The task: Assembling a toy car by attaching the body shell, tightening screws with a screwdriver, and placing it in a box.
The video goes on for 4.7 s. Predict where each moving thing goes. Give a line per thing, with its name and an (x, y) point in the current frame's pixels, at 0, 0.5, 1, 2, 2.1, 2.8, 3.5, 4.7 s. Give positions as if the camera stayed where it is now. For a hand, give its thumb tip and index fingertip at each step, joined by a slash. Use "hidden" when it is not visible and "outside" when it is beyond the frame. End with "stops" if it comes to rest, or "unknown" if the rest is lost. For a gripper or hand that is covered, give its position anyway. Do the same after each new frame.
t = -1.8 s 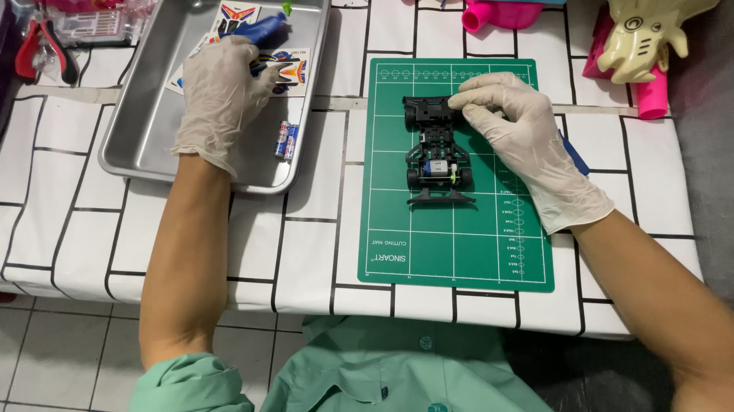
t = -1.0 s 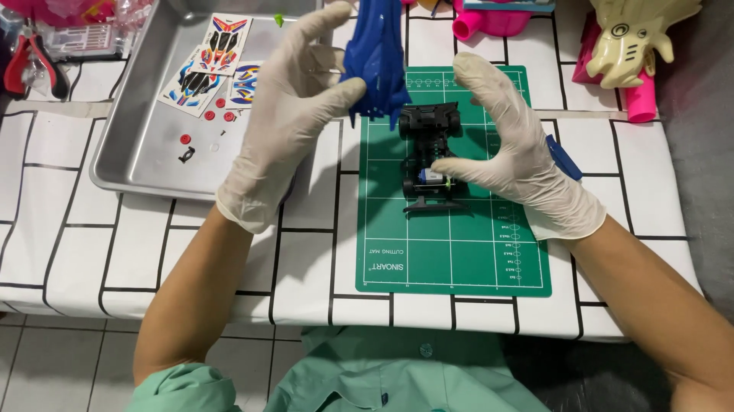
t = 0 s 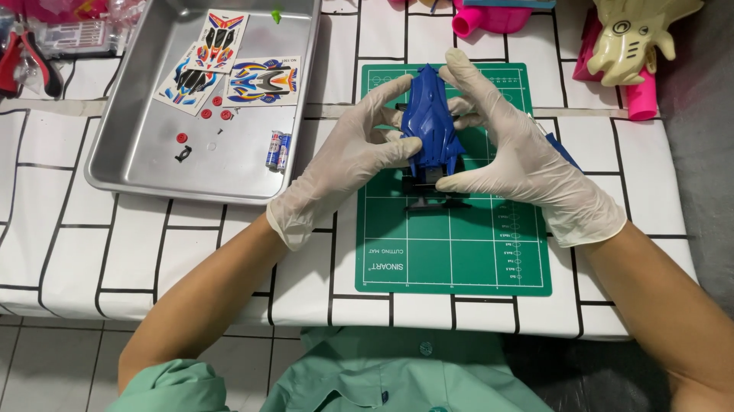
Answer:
blue toy car body shell: (429, 121) (435, 154) (435, 157) (426, 152) (425, 150) (428, 144) (418, 132) (433, 125)
black toy car chassis: (431, 167) (431, 167) (426, 165) (422, 151) (423, 145) (428, 136) (415, 139) (432, 130)
left hand: (421, 145)/(416, 79) (418, 143)/(415, 122) (425, 141)/(414, 85) (428, 137)/(414, 94) (427, 135)/(415, 88) (435, 150)/(415, 101) (415, 118)/(372, 63) (425, 144)/(416, 99)
right hand: (436, 187)/(455, 55) (453, 207)/(426, 106) (454, 207)/(424, 113) (444, 219)/(423, 97) (441, 214)/(421, 100) (438, 158)/(479, 34) (434, 171)/(444, 72) (441, 150)/(459, 69)

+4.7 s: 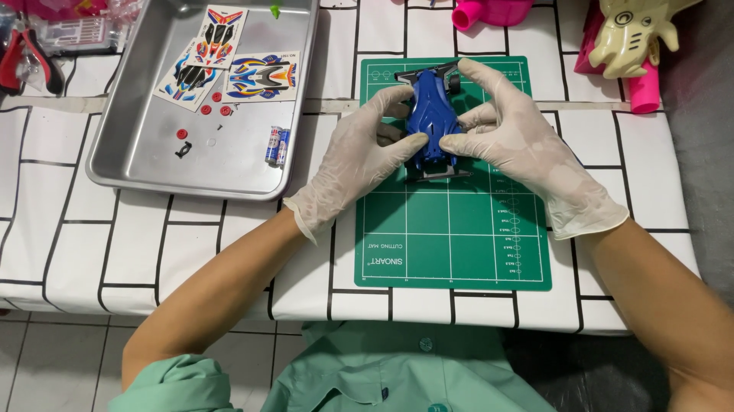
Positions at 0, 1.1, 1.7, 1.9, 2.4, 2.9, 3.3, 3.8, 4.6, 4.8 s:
small black body clip: (182, 149) (182, 149) (182, 149) (182, 149) (179, 153) (200, 123) (340, 107) (438, 134) hidden hidden
left hand: (424, 138)/(415, 93) (425, 136)/(410, 93) (352, 63)/(339, 93) (292, 45)/(273, 78) (192, 147)/(190, 135) (208, 112)/(212, 101) (340, 98)/(341, 91) (436, 152)/(430, 131) (426, 134)/(434, 112) (427, 138)/(435, 109)
right hand: (440, 143)/(458, 61) (442, 144)/(451, 79) (442, 144)/(450, 79) (444, 144)/(452, 80) (448, 130)/(454, 78) (452, 124)/(456, 74) (464, 115)/(459, 70) (438, 143)/(441, 125) (438, 158)/(435, 153) (439, 157)/(434, 157)

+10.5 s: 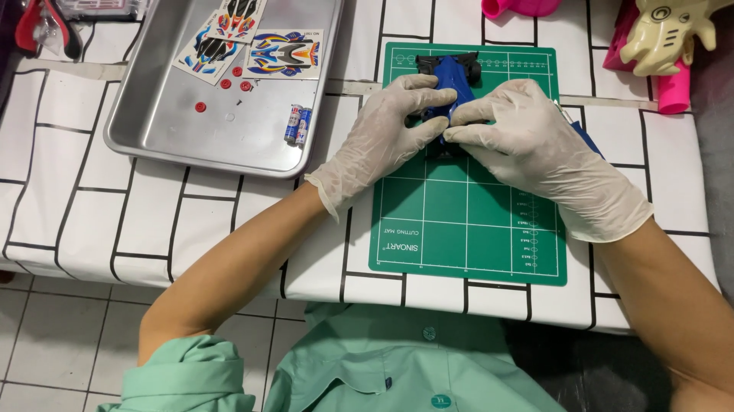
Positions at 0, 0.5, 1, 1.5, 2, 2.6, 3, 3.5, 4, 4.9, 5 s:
small red roller: (225, 84) (225, 84) (225, 84) (225, 84) (226, 82) (227, 80) (253, 44) (408, 49) (425, 52) stops
left hand: (449, 122)/(453, 94) (446, 121)/(452, 93) (445, 121)/(452, 92) (447, 118)/(454, 92) (341, 42)/(329, 51) (223, 88)/(226, 76) (247, 53)/(253, 35) (405, 54)/(412, 43) (418, 58)/(429, 45) (410, 60)/(427, 44) (401, 42)/(428, 25)
right hand: (457, 137)/(445, 136) (456, 136)/(446, 136) (462, 128)/(449, 132) (481, 115)/(474, 110) (486, 112)/(479, 107) (499, 100)/(486, 100) (502, 98)/(494, 99) (505, 104)/(495, 100) stops

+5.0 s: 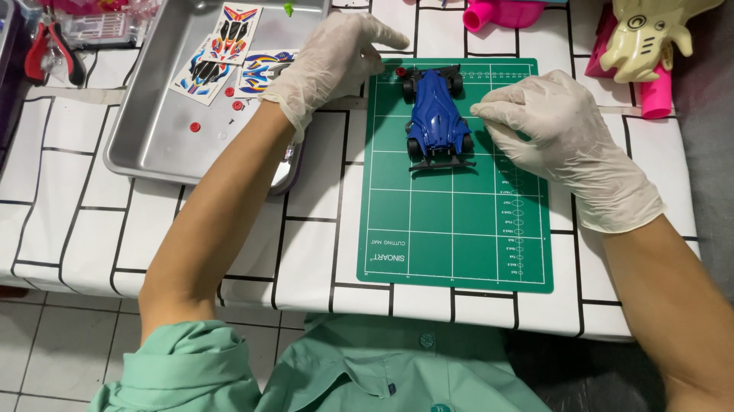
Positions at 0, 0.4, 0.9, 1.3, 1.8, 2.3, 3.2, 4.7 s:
small red roller: (237, 105) (237, 105) (237, 103) (260, 82) (411, 163) (410, 166) (409, 164) (409, 159)
left hand: (382, 57)/(407, 40) (252, 75)/(264, 72) (236, 109)/(240, 94) (264, 85)/(264, 72) (411, 169)/(423, 160) (407, 174)/(417, 162) (405, 167)/(417, 155) (409, 157)/(417, 150)

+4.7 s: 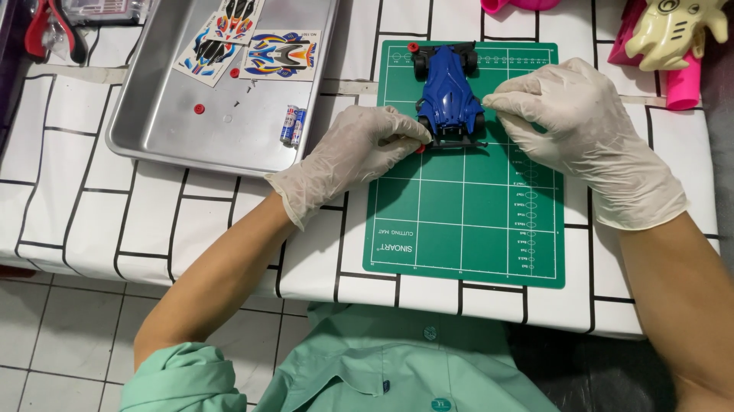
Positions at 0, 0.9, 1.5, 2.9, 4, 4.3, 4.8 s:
small red roller: (200, 109) (200, 109) (200, 109) (429, 129) (492, 136) (487, 140) (485, 143)
left hand: (421, 146)/(429, 140) (421, 148)/(430, 141) (332, 60)/(337, 57) (423, 134)/(433, 111) (451, 158)/(464, 95) (452, 174)/(466, 107) (451, 173)/(462, 110)
right hand: (498, 104)/(488, 101) (500, 103)/(489, 99) (503, 103)/(490, 99) (461, 129)/(466, 107) (491, 139)/(495, 128) (490, 145)/(493, 137) (492, 149)/(492, 138)

